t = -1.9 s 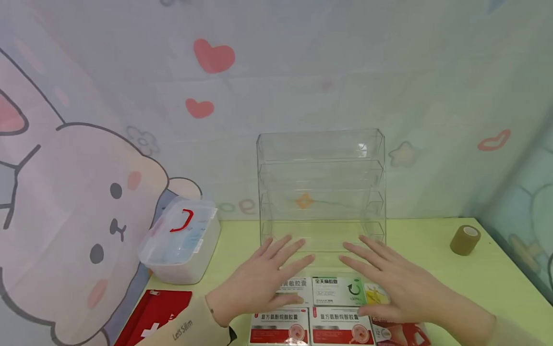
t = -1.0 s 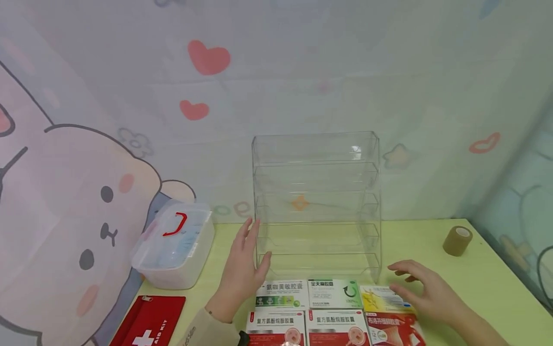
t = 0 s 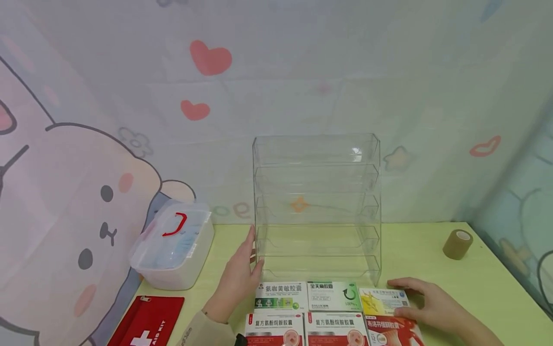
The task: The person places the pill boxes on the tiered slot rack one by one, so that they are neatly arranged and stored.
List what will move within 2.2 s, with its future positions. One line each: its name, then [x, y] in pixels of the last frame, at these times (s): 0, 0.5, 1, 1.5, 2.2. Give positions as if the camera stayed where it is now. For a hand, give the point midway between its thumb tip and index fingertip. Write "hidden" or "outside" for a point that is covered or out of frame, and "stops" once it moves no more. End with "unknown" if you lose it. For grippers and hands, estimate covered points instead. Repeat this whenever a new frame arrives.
yellow and white pill box: [385, 302] [386, 302] [391, 301] [385, 273] [338, 192]
right hand: [380, 288] [382, 290] [390, 283] [389, 261] [348, 189]

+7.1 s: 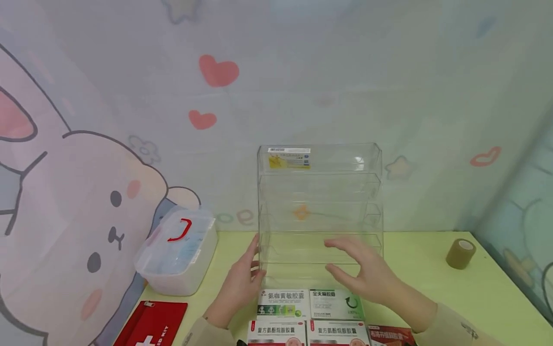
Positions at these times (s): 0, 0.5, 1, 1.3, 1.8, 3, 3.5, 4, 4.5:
red pill box: [392, 337] [392, 337] [392, 337] [392, 337] [396, 337] [398, 329] [390, 280] [375, 227] [370, 180]
right hand: [321, 250] [348, 282] [370, 300] [379, 315] [385, 326] [392, 309] [387, 269] [375, 223] [371, 177]

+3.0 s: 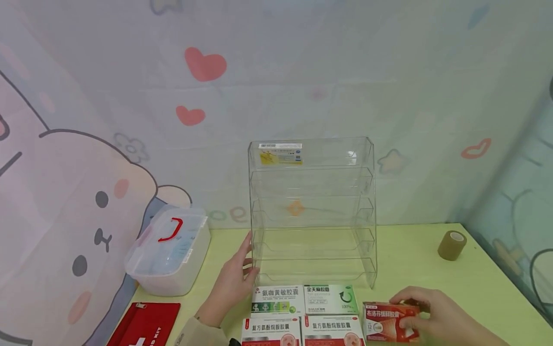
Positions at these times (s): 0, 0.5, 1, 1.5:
red pill box: [391, 323] [383, 275] [367, 222] [362, 174]
right hand: [385, 303] [380, 263] [368, 218] [364, 172]

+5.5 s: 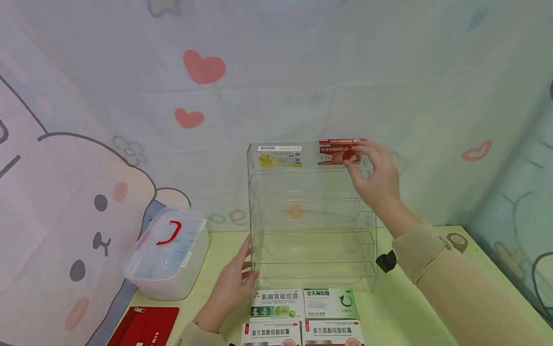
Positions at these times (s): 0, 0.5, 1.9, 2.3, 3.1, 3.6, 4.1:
right hand: [342, 157] [329, 207] [333, 279] [331, 291] [330, 301] [331, 300] [335, 291]

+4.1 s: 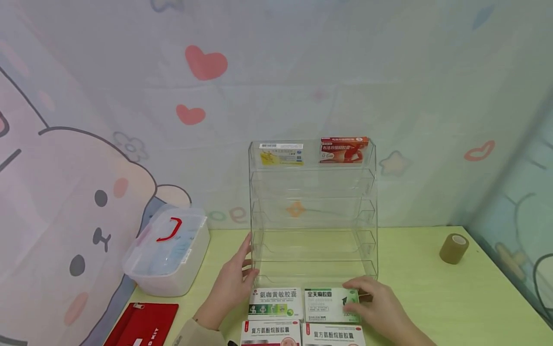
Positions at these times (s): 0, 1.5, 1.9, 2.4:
white pill box with green ring logo: [332, 305] [325, 233] [313, 201] [302, 175]
right hand: [336, 290] [336, 230] [326, 201] [314, 177]

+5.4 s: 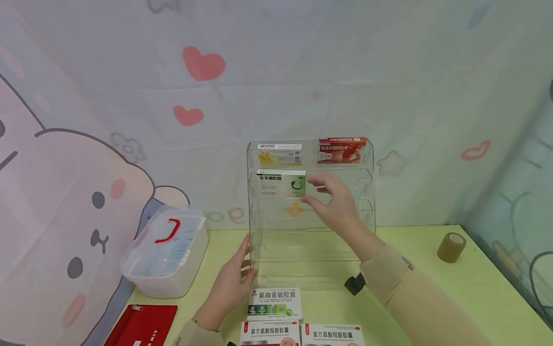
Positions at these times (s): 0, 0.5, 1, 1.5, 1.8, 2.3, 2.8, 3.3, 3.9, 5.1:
white and red capsule box: [333, 336] [333, 336] [333, 336] [333, 336] [333, 336] [333, 336] [333, 334] [334, 333] [335, 332] [350, 253]
right hand: [300, 189] [314, 225] [327, 266] [331, 297] [331, 309] [332, 321] [333, 323] [332, 323] [336, 316] [359, 247]

